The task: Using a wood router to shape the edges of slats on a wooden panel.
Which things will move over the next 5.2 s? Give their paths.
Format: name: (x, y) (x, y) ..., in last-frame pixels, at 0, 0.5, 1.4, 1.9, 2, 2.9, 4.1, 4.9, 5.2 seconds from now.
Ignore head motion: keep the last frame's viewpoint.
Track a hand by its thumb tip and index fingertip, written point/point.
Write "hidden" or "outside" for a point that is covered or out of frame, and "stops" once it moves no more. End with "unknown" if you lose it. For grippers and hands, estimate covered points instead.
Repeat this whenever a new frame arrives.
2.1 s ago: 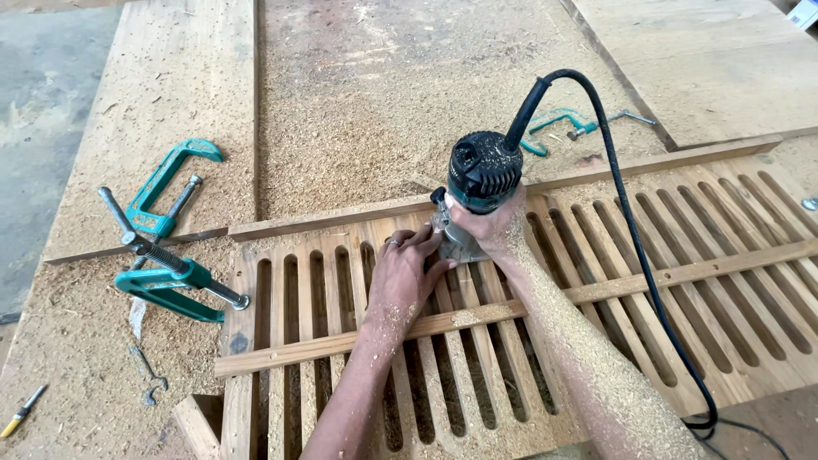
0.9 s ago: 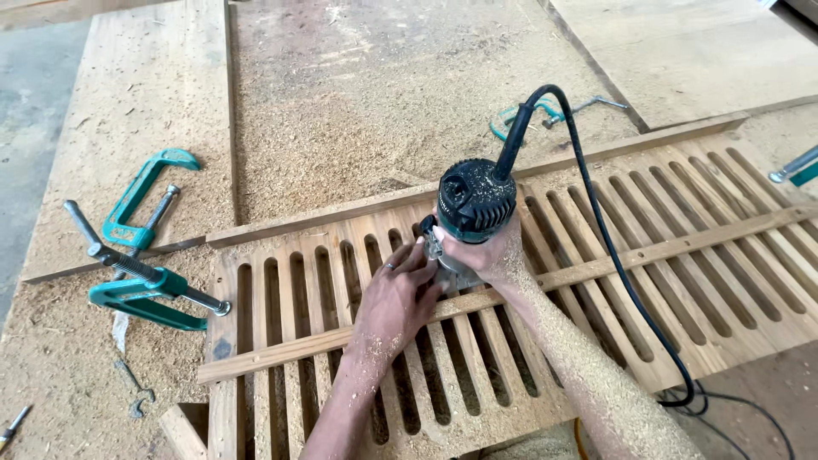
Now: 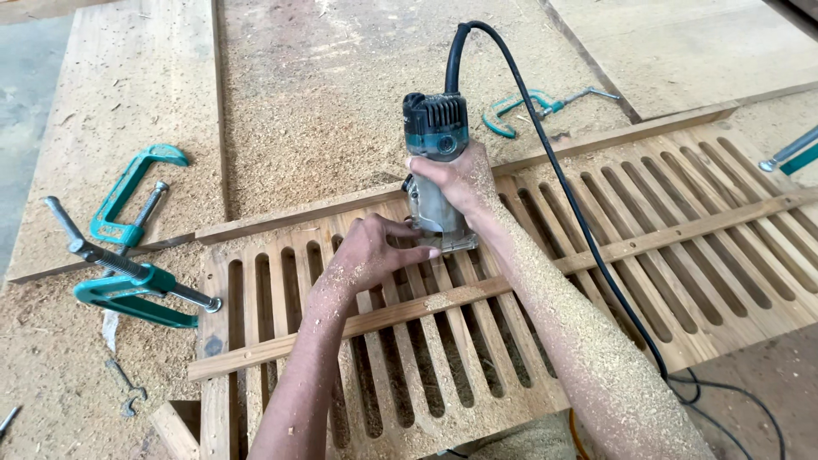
black and teal corded trim router: (437, 169) (435, 161) (465, 160) (471, 165) (473, 165) (479, 190) (474, 176) (472, 165) (472, 166)
left hand: (433, 254)/(426, 233) (441, 238)/(431, 229) (472, 235)/(458, 227) (474, 247)/(456, 228) (474, 253)/(455, 232) (466, 265)/(448, 237) (458, 244)/(443, 216) (454, 235)/(432, 201) (456, 236)/(440, 208)
right hand: (394, 166)/(415, 149) (386, 154)/(408, 151) (417, 157)/(431, 150) (436, 157)/(451, 141) (434, 162)/(452, 145) (452, 204)/(462, 176) (430, 184)/(451, 157) (429, 176)/(446, 149) (434, 204)/(462, 160)

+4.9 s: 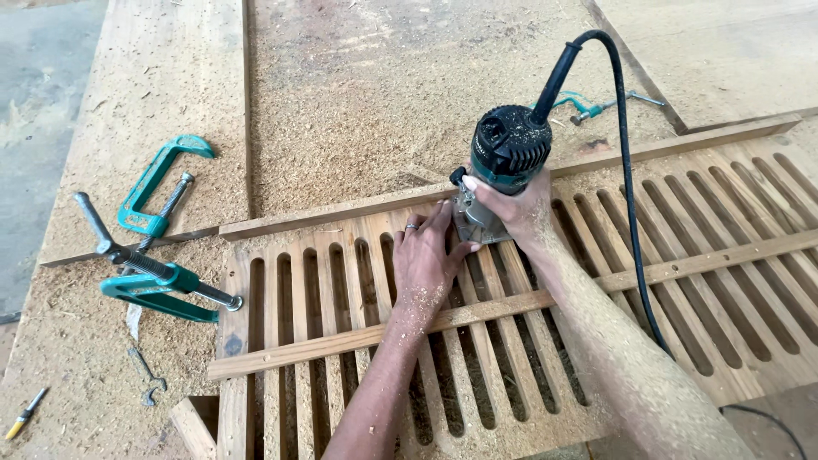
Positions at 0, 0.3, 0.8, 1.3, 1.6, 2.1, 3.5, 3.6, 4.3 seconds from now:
black and teal corded trim router: (501, 174) (501, 174) (512, 178) (518, 200) (514, 191) (519, 205) (515, 199) (514, 199) (526, 220)
left hand: (478, 246)/(456, 209) (479, 247)/(463, 216) (480, 241)/(468, 213) (494, 269)/(475, 239) (519, 325)/(467, 228) (512, 322)/(471, 224) (508, 355)/(516, 295) (494, 350)/(501, 299) (516, 328)/(478, 235)
right hand: (455, 183)/(475, 155) (459, 214)/(491, 167) (472, 219)/(498, 173) (476, 243)/(503, 193) (467, 237)/(496, 185) (474, 251)/(503, 195) (474, 247)/(499, 194) (475, 248)/(501, 196) (485, 266)/(509, 213)

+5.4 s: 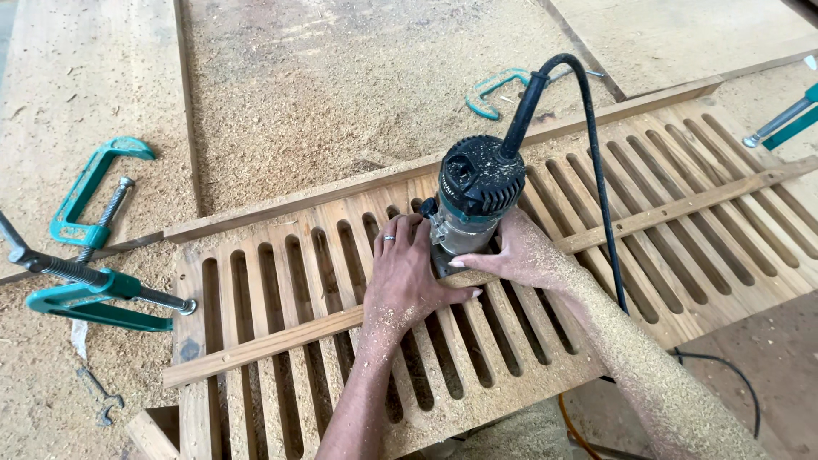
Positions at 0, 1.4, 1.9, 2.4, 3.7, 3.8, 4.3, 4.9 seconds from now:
black and teal corded trim router: (474, 204) (458, 165) (471, 189) (486, 186) (460, 182) (458, 180) (455, 181) (459, 173)
left hand: (474, 296)/(433, 226) (478, 301)/(423, 213) (474, 301)/(424, 221) (478, 299)/(419, 218) (482, 229)/(446, 178) (482, 229)/(446, 180) (486, 221)/(446, 162) (439, 249)/(418, 197)
right hand: (457, 260)/(461, 203) (430, 216)/(449, 162) (445, 235)/(454, 190) (459, 210)/(460, 176) (504, 157)/(482, 144) (491, 153)/(471, 159) (533, 174)/(532, 168) (454, 219)/(468, 173)

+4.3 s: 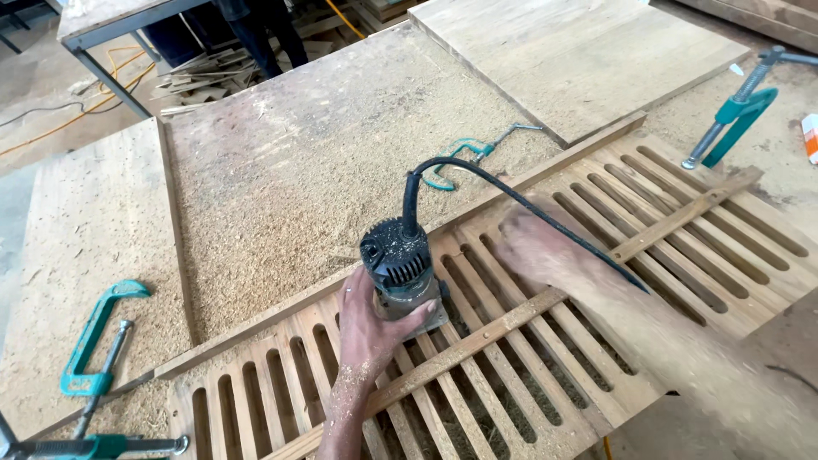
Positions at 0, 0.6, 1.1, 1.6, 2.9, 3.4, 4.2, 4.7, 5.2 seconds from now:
black and teal corded trim router: (401, 275) (406, 265) (401, 239) (403, 237) (418, 269) (417, 270) (428, 288) (409, 261) (392, 244)
left hand: (436, 308)/(391, 258) (402, 340)/(376, 292) (395, 316)/(381, 290) (398, 310)/(383, 284) (446, 355)/(439, 346) (429, 398)/(427, 367) (437, 388)/(392, 312) (436, 392)/(382, 308) (436, 386)/(378, 304)
right hand: (481, 246)/(482, 237) (409, 309)/(415, 263) (403, 285)/(408, 241) (404, 282)/(408, 236) (401, 299)/(418, 250) (394, 300)/(411, 250) (401, 333)/(413, 278) (389, 307)/(398, 262) (373, 284)/(386, 233)

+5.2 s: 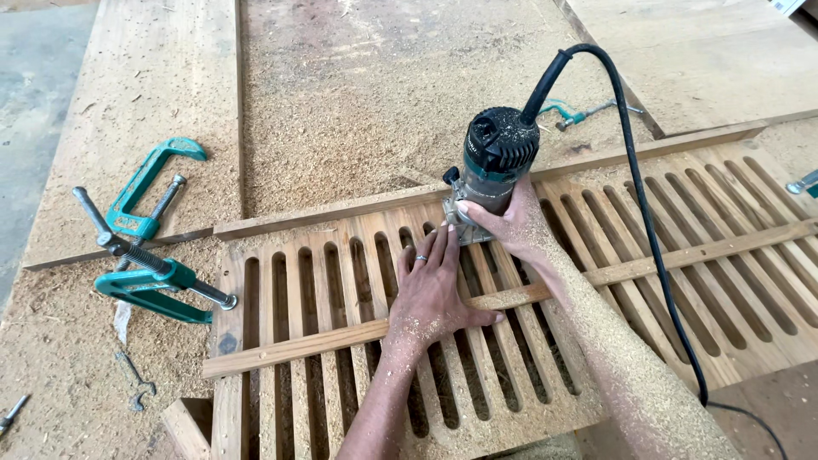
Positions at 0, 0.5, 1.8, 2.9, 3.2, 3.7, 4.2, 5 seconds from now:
black and teal corded trim router: (492, 172) (497, 173) (497, 182) (505, 167) (507, 162) (516, 164) (523, 184) (524, 186)
left hand: (499, 321)/(453, 230) (506, 323)/(462, 229) (493, 269)/(471, 230) (517, 238)/(491, 229) (521, 238)/(493, 228) (522, 247)/(490, 224) (515, 266)/(489, 231) (506, 260)/(484, 223)
right hand: (457, 208)/(484, 162) (470, 198)/(491, 159) (462, 202)/(488, 172) (464, 177)/(479, 166) (466, 172)/(481, 160) (484, 177)/(506, 155) (491, 211)/(519, 179) (482, 214)/(505, 178)

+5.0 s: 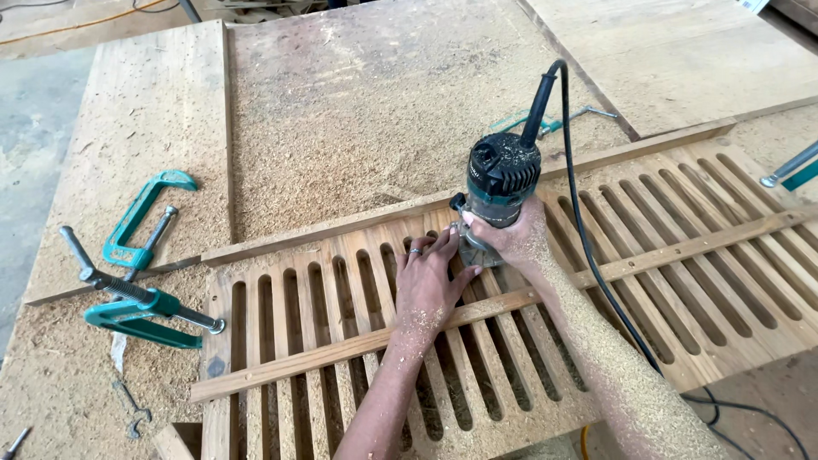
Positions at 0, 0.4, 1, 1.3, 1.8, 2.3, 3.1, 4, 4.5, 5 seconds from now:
black and teal corded trim router: (496, 195) (493, 189) (490, 180) (492, 179) (497, 178) (503, 194) (516, 224) (500, 204) (509, 221) (516, 227)
left hand: (482, 269)/(460, 234) (479, 260)/(457, 226) (474, 250)/(452, 218) (475, 250)/(454, 218) (478, 250)/(458, 218) (514, 298)/(464, 232) (509, 322)/(474, 259) (506, 338)/(506, 294) (515, 327)/(468, 236) (515, 321)/(475, 244)
right hand: (459, 225)/(480, 188) (458, 220)/(476, 184) (453, 211)/(470, 174) (453, 212)/(478, 174) (467, 217)/(490, 174) (470, 232)/(494, 191) (484, 259)/(507, 210) (473, 242)/(498, 197) (480, 258)/(502, 212) (490, 263)/(510, 214)

